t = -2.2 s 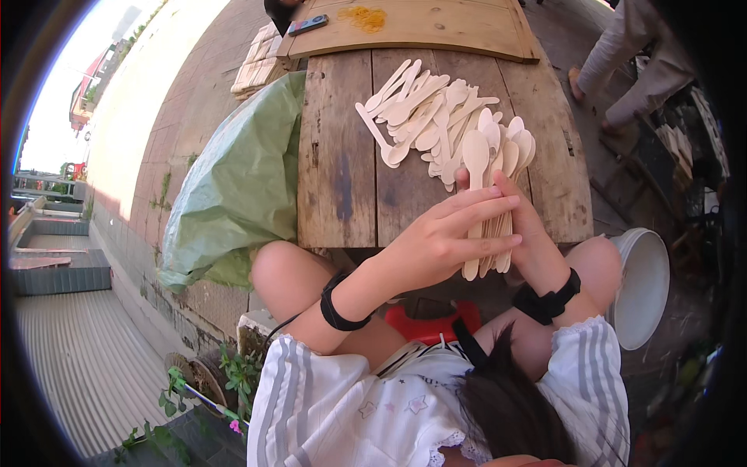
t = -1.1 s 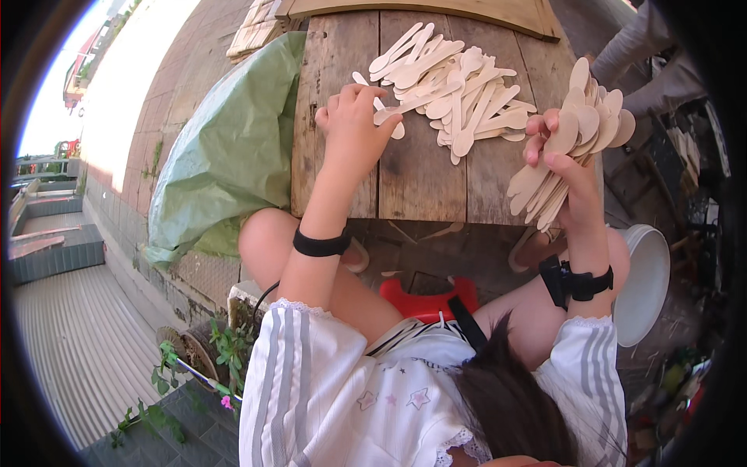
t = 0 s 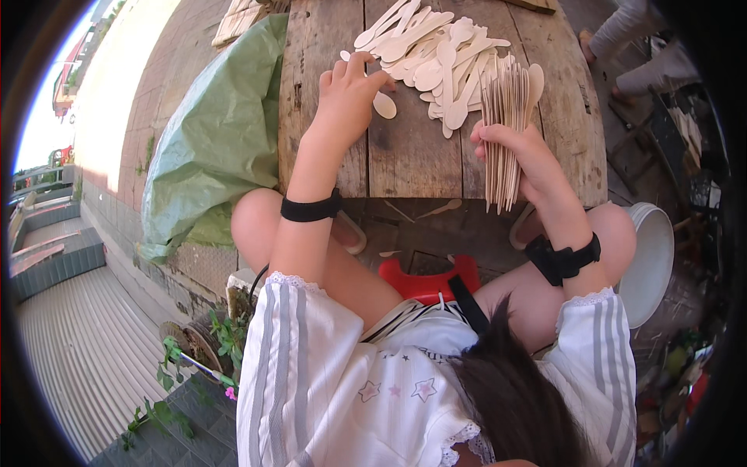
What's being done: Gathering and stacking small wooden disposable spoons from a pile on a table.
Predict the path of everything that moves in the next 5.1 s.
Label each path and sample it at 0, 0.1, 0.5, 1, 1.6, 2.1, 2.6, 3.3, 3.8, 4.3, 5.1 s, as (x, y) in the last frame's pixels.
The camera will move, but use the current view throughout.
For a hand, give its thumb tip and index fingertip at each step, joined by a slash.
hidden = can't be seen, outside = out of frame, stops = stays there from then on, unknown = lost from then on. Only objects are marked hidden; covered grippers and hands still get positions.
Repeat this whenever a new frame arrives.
bundle of wooden spoons: (507, 134) (514, 130) (529, 124) (522, 122) (531, 122) (538, 117) (521, 121) (516, 123) (573, 110) (576, 116) (526, 130)
wooden spoon: (370, 86) (371, 89) (364, 109) (465, 127) hidden hidden hidden hidden hidden hidden hidden
wooden spoon: hidden hidden hidden hidden (465, 91) (451, 70) (467, 85) hidden hidden hidden hidden
wooden spoon: hidden hidden hidden hidden hidden hidden hidden hidden (464, 82) (469, 98) hidden
left hand: (367, 91)/(389, 84) (372, 99)/(386, 92) (364, 121)/(369, 106) (479, 114)/(463, 112) (448, 117)/(428, 108) (432, 89)/(417, 95) (463, 105)/(442, 111) (476, 137)/(479, 128) (440, 93)/(425, 83) (424, 83)/(399, 52) (462, 103)/(452, 86)
right hand: (477, 133)/(475, 131) (492, 123)/(487, 118) (512, 109)/(503, 91) (503, 111)/(495, 94) (521, 100)/(512, 98) (523, 95)/(509, 90) (501, 99)/(484, 88) (506, 98)/(501, 95) (579, 85)/(561, 66) (560, 95)/(546, 78) (508, 112)/(493, 110)

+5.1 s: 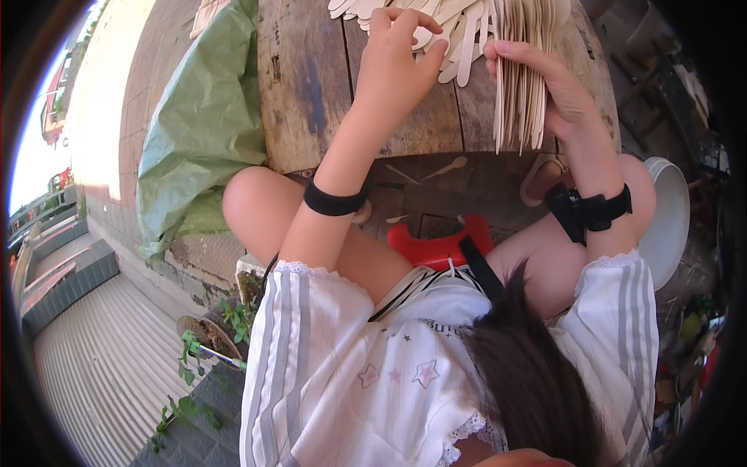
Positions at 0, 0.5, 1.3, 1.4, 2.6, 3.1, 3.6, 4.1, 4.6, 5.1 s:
bundle of wooden spoons: (523, 70) (573, 53) (568, 54) (568, 54) (574, 45) (479, 68) (570, 52) (543, 55) (548, 51) (550, 52)
wooden spoon: hidden (474, 37) (453, 17) (452, 17) hidden hidden hidden hidden hidden hidden
wooden spoon: hidden hidden hidden hidden (451, 20) (438, 56) hidden hidden hidden hidden
wooden spoon: hidden hidden hidden hidden hidden hidden (475, 39) (507, 39) hidden hidden
left hand: (449, 49)/(436, 32) (452, 75)/(437, 67) (443, 51)/(427, 54) (442, 47)/(426, 51) (422, 48)/(410, 45) (432, 66)/(427, 53) (433, 63)/(419, 61) (477, 78)/(468, 76) (465, 75)/(461, 50) (458, 69)/(450, 60)
right hand: (499, 51)/(483, 52) (578, 19)/(550, 7) (569, 23)/(558, 22) (568, 23)/(557, 22) (547, 24)/(534, 4) (458, 84)/(454, 47) (561, 21)/(550, 18) (532, 24)/(519, 17) (547, 23)/(534, 19) (550, 23)/(538, 20)

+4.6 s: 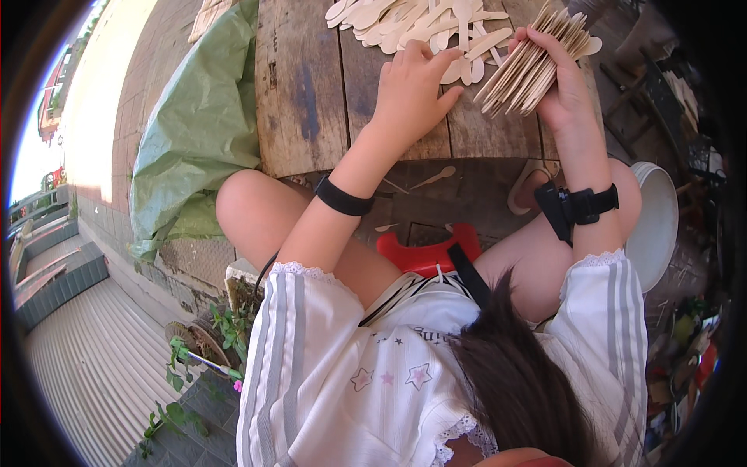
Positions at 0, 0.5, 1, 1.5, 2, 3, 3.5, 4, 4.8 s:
bundle of wooden spoons: (535, 61) (537, 62) (526, 60) (555, 58) (580, 56) (496, 53) (574, 52) (532, 55) (505, 75)
wooden spoon: (476, 51) (479, 52) (461, 67) hidden hidden hidden hidden hidden hidden
wooden spoon: hidden hidden hidden (473, 49) (469, 50) (459, 44) hidden hidden hidden
wooden spoon: hidden hidden hidden hidden hidden (445, 63) (449, 65) (481, 34) hidden
left hand: (455, 84)/(451, 60) (448, 79)/(441, 70) (423, 40)/(421, 44) (464, 78)/(451, 71) (445, 86)/(431, 73) (444, 33)/(433, 25) (426, 77)/(418, 69) (455, 70)/(443, 73) (411, 69)/(386, 55)
right hand: (535, 34)/(522, 30) (537, 34)/(526, 31) (503, 48)/(493, 28) (536, 38)/(523, 31) (582, 28)/(568, 22) (467, 58)/(473, 41) (575, 25)/(566, 17) (518, 36)/(512, 24) (483, 69)/(478, 52)

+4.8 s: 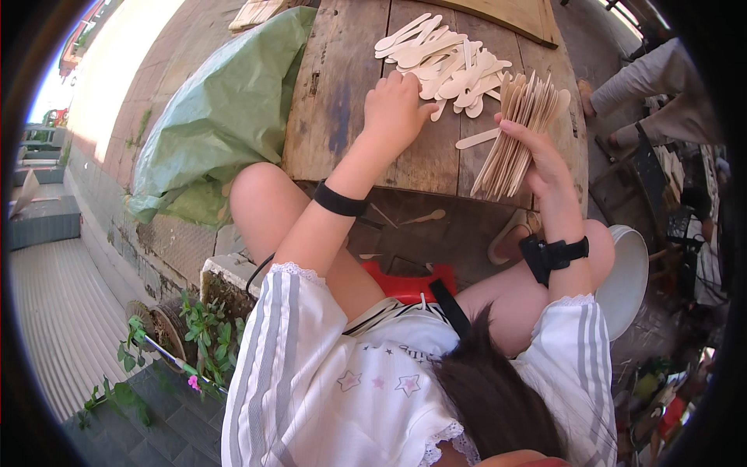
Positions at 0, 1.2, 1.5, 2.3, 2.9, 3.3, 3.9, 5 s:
bundle of wooden spoons: (517, 134) (514, 133) (549, 126) (547, 125) (553, 124) (561, 126) (534, 133) (520, 145)
wooden spoon: hidden hidden hidden (484, 97) (499, 142) (499, 142) (493, 146) (491, 150)
wooden spoon: hidden hidden hidden hidden (477, 86) (488, 88) (514, 124) hidden
left hand: (438, 113)/(421, 96) (469, 91)/(462, 91) (444, 108)/(432, 101) (460, 116)/(455, 106) (453, 105)/(447, 92) (454, 110)/(444, 103) (493, 158)/(485, 150) (487, 114)/(489, 104)
right hand: (502, 126)/(498, 111) (497, 123)/(493, 109) (539, 108)/(532, 104) (538, 109)/(532, 101) (547, 105)/(542, 98) (554, 107)/(548, 102) (534, 110)/(523, 101) (502, 141)/(495, 116)

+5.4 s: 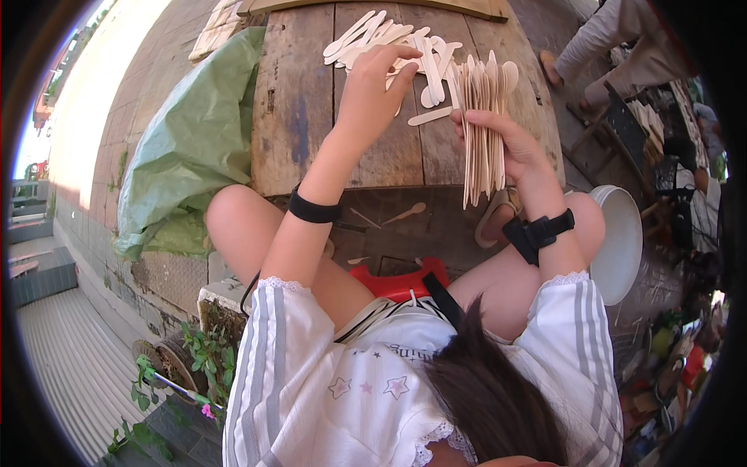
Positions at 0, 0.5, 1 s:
bundle of wooden spoons: (484, 128) (501, 119) (497, 111)
left hand: (414, 77)/(415, 67) (399, 108)/(382, 101) (379, 93)/(372, 92)
right hand: (470, 112)/(455, 108) (493, 97)/(480, 95) (490, 87)/(477, 81)

